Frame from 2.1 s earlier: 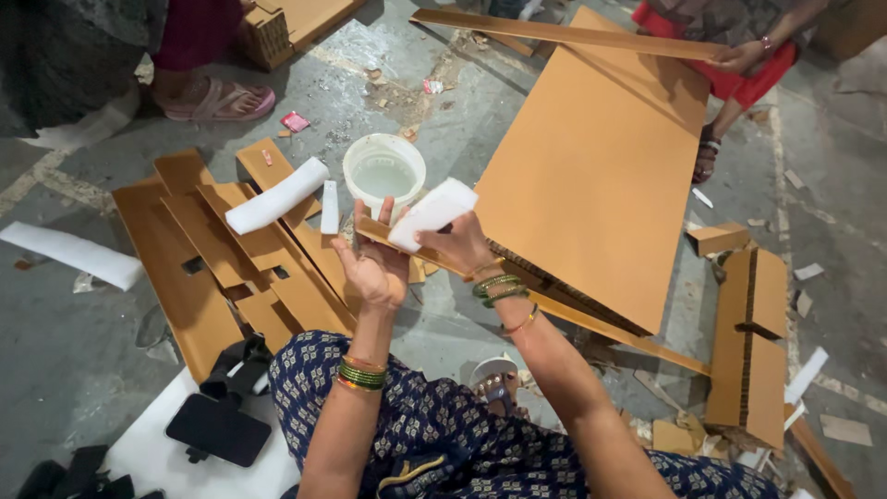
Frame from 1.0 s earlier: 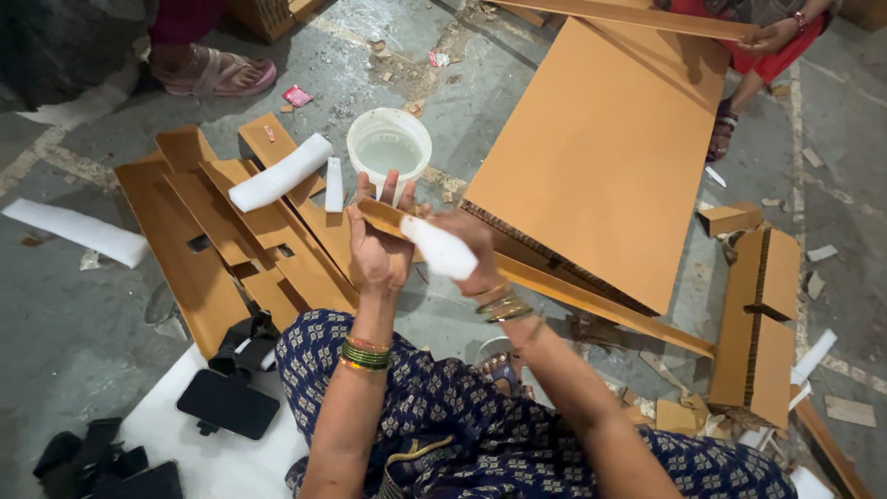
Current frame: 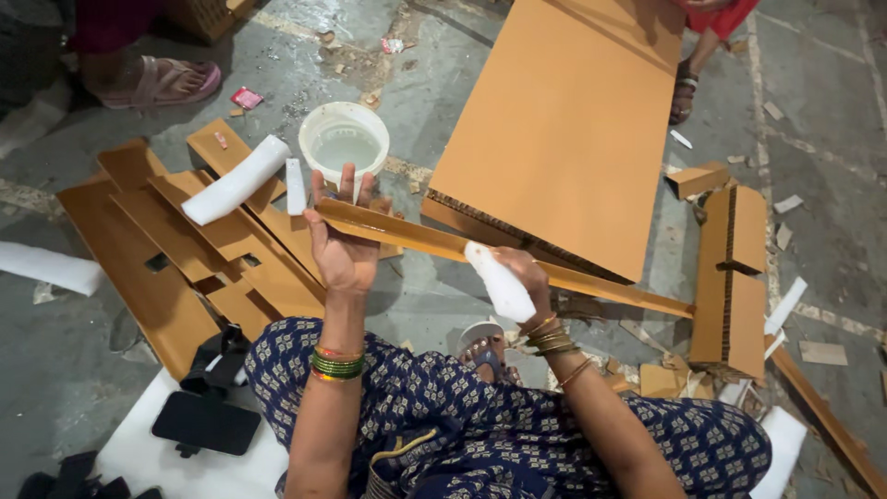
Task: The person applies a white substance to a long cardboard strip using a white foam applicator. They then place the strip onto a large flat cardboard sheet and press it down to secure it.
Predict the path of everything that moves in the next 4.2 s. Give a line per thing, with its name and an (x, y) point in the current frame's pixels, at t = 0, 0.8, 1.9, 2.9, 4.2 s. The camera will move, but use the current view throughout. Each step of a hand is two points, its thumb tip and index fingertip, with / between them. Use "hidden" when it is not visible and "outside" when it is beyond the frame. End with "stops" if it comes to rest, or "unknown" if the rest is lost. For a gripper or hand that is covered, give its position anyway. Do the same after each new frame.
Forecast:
long L-shaped cardboard strip: (510, 262) (509, 270) (336, 174) (262, 215) (219, 219)
white foam applicator: (499, 281) (459, 247) (565, 247) (529, 252) (346, 182)
left hand: (303, 211)/(316, 172) (296, 219)/(307, 180) (359, 291)/(329, 147) (261, 243)/(268, 179) (255, 228)/(270, 199)
right hand: (486, 269)/(489, 256) (442, 253)/(447, 232) (539, 267)/(541, 263) (510, 268)/(520, 256) (361, 169)/(342, 160)

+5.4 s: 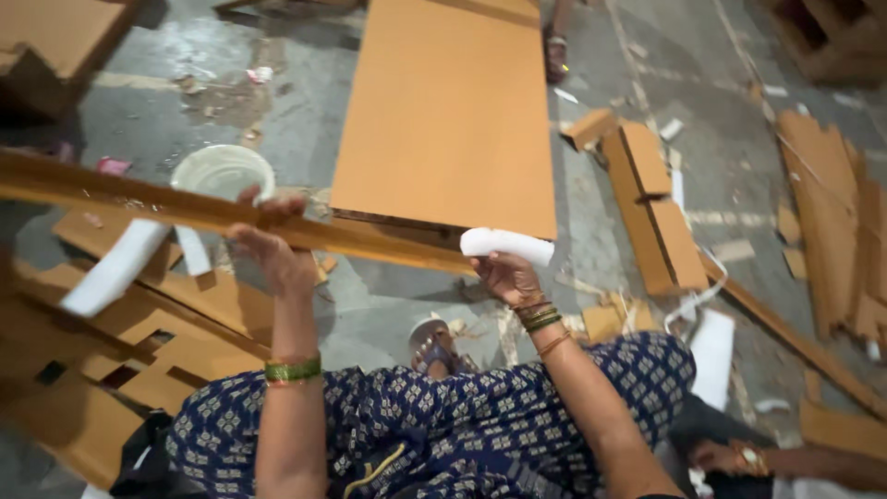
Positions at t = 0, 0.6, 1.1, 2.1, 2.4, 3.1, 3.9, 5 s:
long L-shaped cardboard strip: (208, 212) (279, 180) (262, 207) (260, 208) (253, 207) (256, 197) (219, 180) (120, 261)
white foam applicator: (506, 247) (494, 276) (434, 261) (448, 253) (458, 253) (533, 278) (435, 274) (439, 225)
left hand: (236, 236)/(250, 191) (282, 205)/(297, 151) (240, 229)/(268, 178) (249, 233)/(272, 179) (249, 230)/(249, 173) (415, 251)/(430, 204) (268, 228)/(296, 178) (151, 293)/(208, 211)
right hand: (492, 255)/(488, 231) (479, 272)/(487, 263) (411, 253)/(419, 239) (425, 262)/(429, 252) (434, 256)/(435, 251) (500, 275)/(510, 275) (415, 283)/(417, 279) (410, 233)/(417, 229)

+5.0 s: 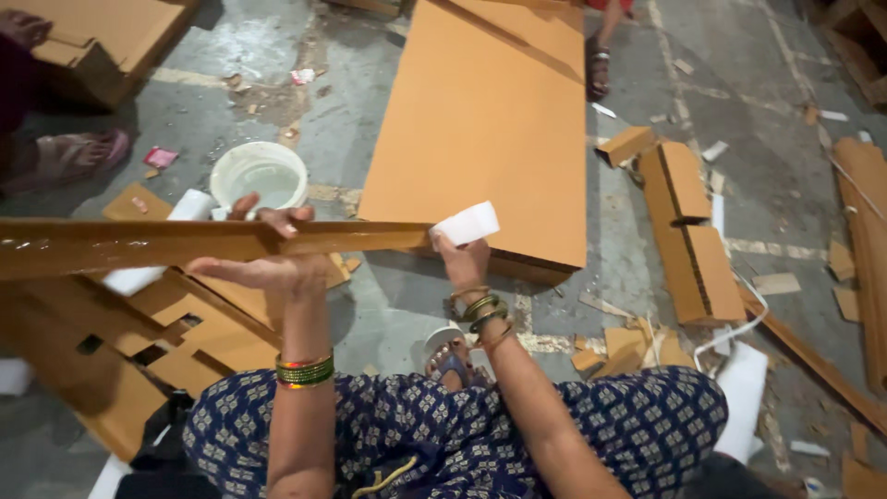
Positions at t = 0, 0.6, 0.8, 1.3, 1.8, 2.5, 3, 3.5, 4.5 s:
long L-shaped cardboard strip: (159, 244) (9, 385) (13, 370) (16, 351) (16, 350) (131, 275) (150, 269) (158, 247) (299, 234)
white foam applicator: (466, 226) (243, 174) (248, 192) (288, 214) (357, 173) (426, 274) (481, 266) (476, 217) (557, 215)
left hand: (186, 277)/(244, 200) (66, 384)/(7, 327) (25, 361)/(16, 301) (89, 364)/(110, 257) (97, 367)/(136, 260) (165, 309)/(238, 234) (161, 307)/(234, 235) (197, 266)/(264, 205) (332, 263)/(419, 197)
right hand: (436, 233)/(444, 228) (265, 176)/(260, 165) (271, 181)/(267, 176) (289, 208)/(271, 190) (350, 182)/(338, 184) (396, 263)/(398, 245) (458, 247)/(468, 235) (457, 222)/(462, 198) (529, 222)/(536, 205)

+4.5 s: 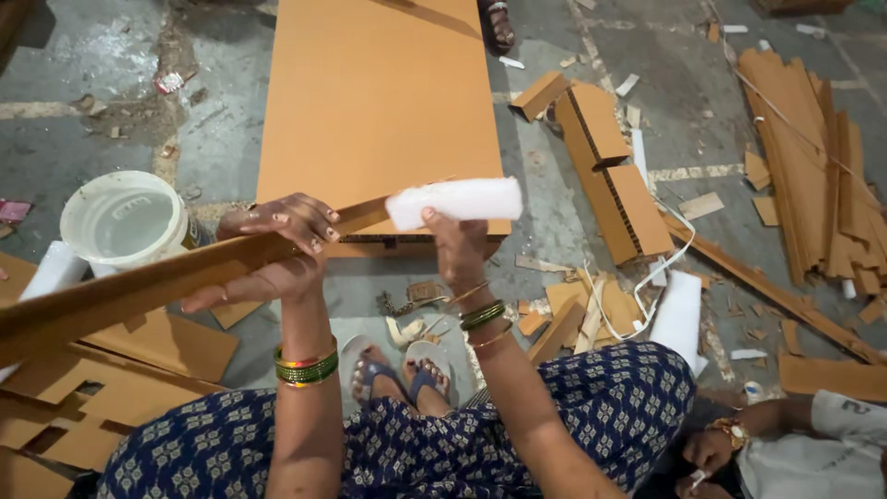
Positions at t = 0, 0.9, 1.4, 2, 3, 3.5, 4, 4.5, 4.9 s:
long L-shaped cardboard strip: (118, 298) (28, 330) (39, 337) (55, 349) (37, 329) (18, 327) (36, 323) (11, 337) (4, 356)
white foam applicator: (455, 202) (449, 206) (411, 199) (426, 200) (397, 216) (387, 214) (435, 205) (388, 215) (427, 201)
left hand: (186, 316)/(269, 222) (75, 356)/(142, 248) (124, 357)/(179, 254) (177, 342)/(235, 250) (94, 340)/(143, 255) (176, 324)/(224, 237) (177, 332)/(237, 247) (246, 321)/(297, 240) (118, 375)/(216, 271)
right hand: (427, 215)/(431, 195) (426, 211)/(430, 198) (394, 208)/(406, 195) (400, 210)/(414, 195) (369, 227)/(382, 217) (364, 230)/(375, 217) (413, 214)/(430, 204) (356, 244)/(368, 226) (403, 217)/(419, 204)

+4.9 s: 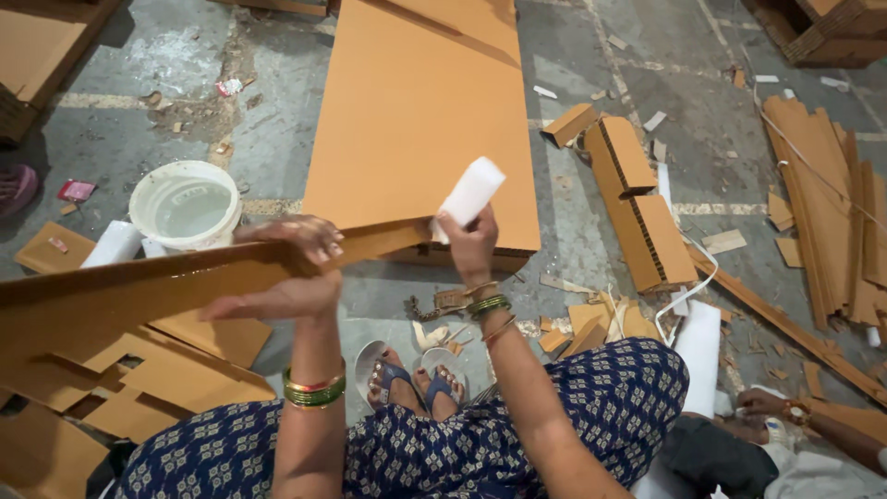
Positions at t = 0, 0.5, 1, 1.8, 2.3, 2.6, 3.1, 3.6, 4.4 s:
long L-shaped cardboard strip: (118, 298) (87, 322) outside outside outside (148, 148) (202, 139) (217, 115) (191, 123)
white foam applicator: (468, 197) (488, 191) (359, 215) (259, 272) (265, 273) stops
left hand: (204, 327)/(292, 240) (213, 324)/(279, 231) (56, 388)/(45, 248) (65, 343)/(93, 227) (169, 236)/(221, 193) (272, 236)/(327, 205) (286, 234)/(340, 215) (295, 219)/(347, 210) (293, 228)/(351, 230)
right hand: (442, 212)/(458, 201) (465, 205)/(477, 195) (346, 239)/(345, 228) (262, 283)/(256, 275) (364, 248)/(366, 236) (387, 279)/(403, 230) (383, 282)/(403, 259) (378, 273)/(394, 254) (376, 272)/(388, 242)

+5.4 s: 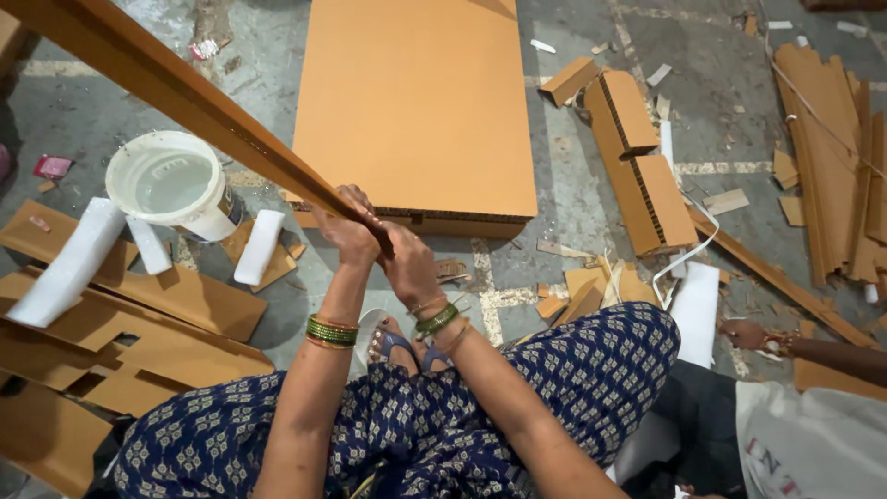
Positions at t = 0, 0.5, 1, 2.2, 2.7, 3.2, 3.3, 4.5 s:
long L-shaped cardboard strip: (173, 86) (232, 88) (202, 88) (336, 60) (326, 63) (414, 58) (363, 59) (241, 86)
left hand: (308, 191)/(349, 205) (317, 181)/(374, 198) (304, 190)/(367, 206) (352, 186)/(405, 199) (348, 191)/(384, 211) (383, 194)/(397, 176) (311, 178)/(363, 163) (257, 169)/(328, 178)
right hand: (373, 250)/(383, 221) (388, 256)/(405, 238) (387, 254)/(393, 236) (407, 246)/(414, 230) (412, 239)/(436, 203) (420, 204)/(434, 180) (413, 232)/(422, 214) (388, 263)/(398, 240)

